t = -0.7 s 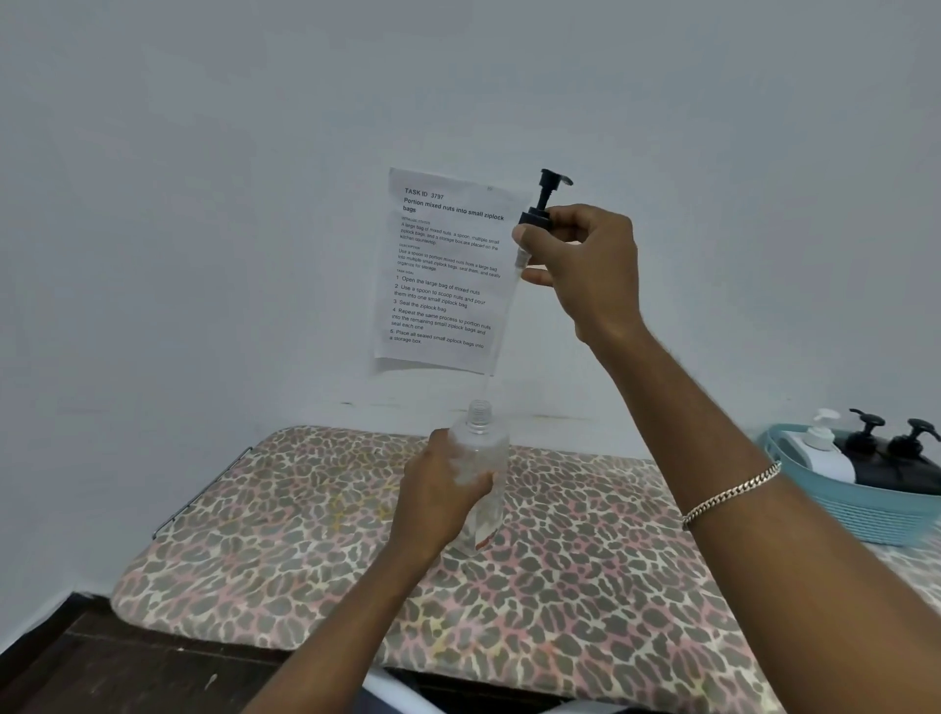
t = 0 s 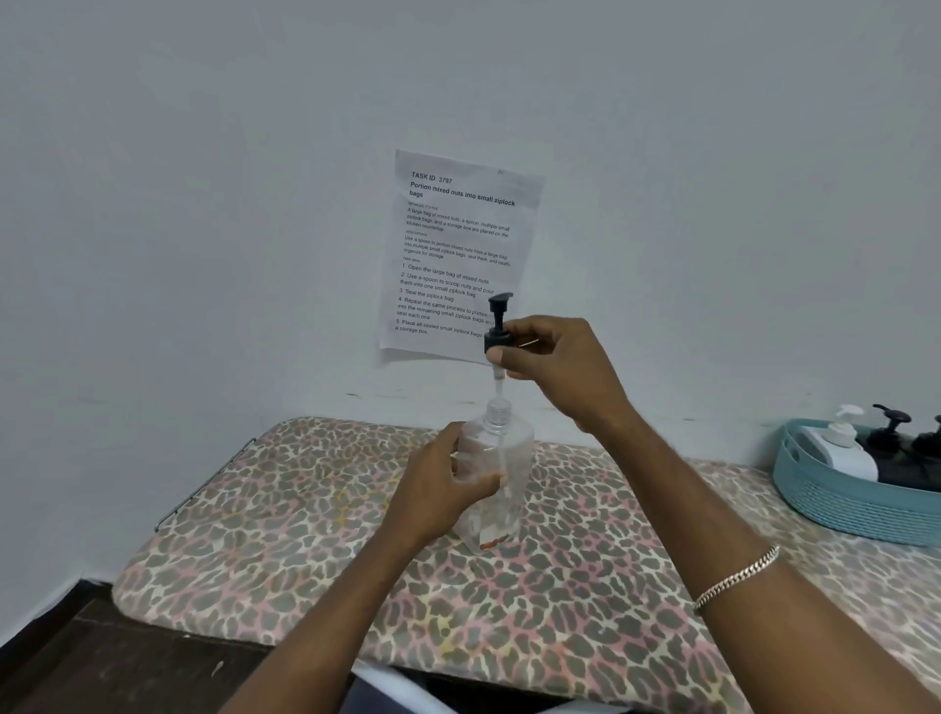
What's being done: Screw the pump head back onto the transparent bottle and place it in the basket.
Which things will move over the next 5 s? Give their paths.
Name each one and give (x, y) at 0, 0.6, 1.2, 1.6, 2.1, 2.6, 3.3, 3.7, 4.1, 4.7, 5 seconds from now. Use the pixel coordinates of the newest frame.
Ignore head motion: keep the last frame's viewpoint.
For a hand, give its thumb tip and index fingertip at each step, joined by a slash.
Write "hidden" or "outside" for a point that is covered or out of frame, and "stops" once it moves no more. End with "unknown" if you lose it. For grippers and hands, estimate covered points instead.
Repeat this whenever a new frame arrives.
transparent plastic bottle: (494, 474) (537, 488) (574, 502) (576, 504) (569, 502) (571, 501) (569, 503) (570, 503) (569, 502) (577, 501) (596, 489)
black pump head with tube: (498, 330) (537, 377) (588, 416) (596, 423) (581, 415) (584, 414) (584, 418) (585, 417) (585, 416) (585, 418) (600, 390)
left hand: (506, 474)/(484, 424) (547, 479)/(528, 426) (584, 503)/(569, 438) (584, 510)/(564, 443) (573, 501)/(564, 441) (578, 500)/(561, 440) (581, 502)/(562, 445) (577, 502)/(561, 446) (577, 498)/(559, 452) (584, 495)/(565, 446) (598, 476)/(585, 425)
right hand: (493, 355)/(495, 335) (539, 395)/(533, 373) (582, 444)/(586, 422) (578, 449)/(572, 410) (555, 443)/(582, 416) (555, 440)/(586, 419) (551, 435)/(582, 408) (572, 442)/(570, 411) (568, 436)/(566, 404) (559, 444)/(580, 403) (609, 489)/(619, 423)

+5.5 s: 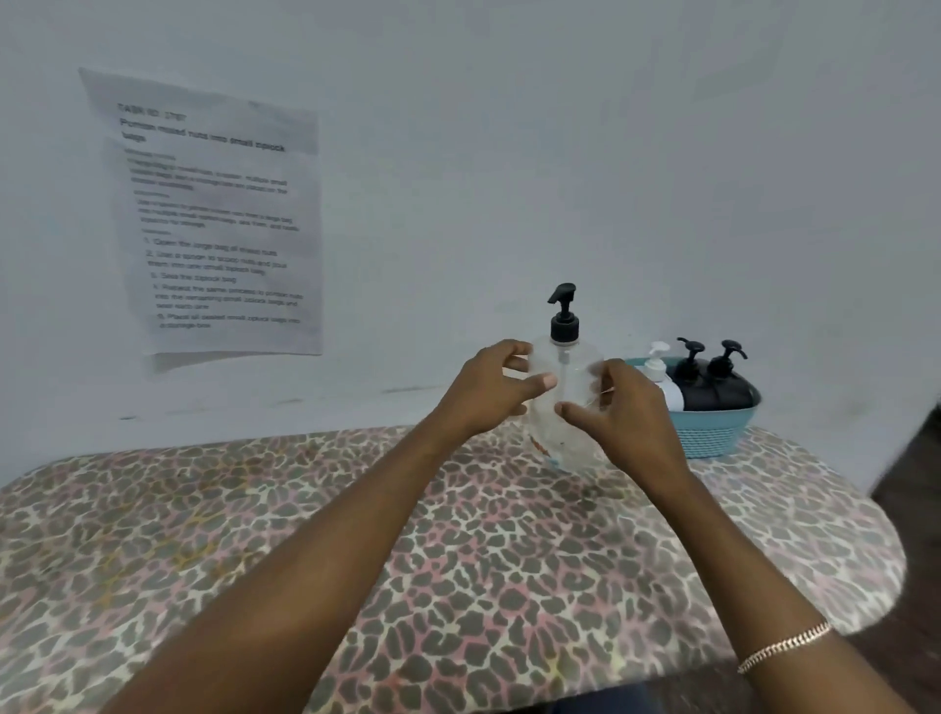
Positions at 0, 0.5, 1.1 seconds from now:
transparent plastic bottle: (565, 403) (593, 388) (602, 382)
black pump head with tube: (565, 317) (599, 317) (613, 314)
left hand: (553, 375)/(531, 348) (617, 373)/(567, 333) (617, 366)/(581, 336)
right hand: (555, 407)/(589, 383) (587, 385)/(618, 384) (588, 390)/(626, 384)

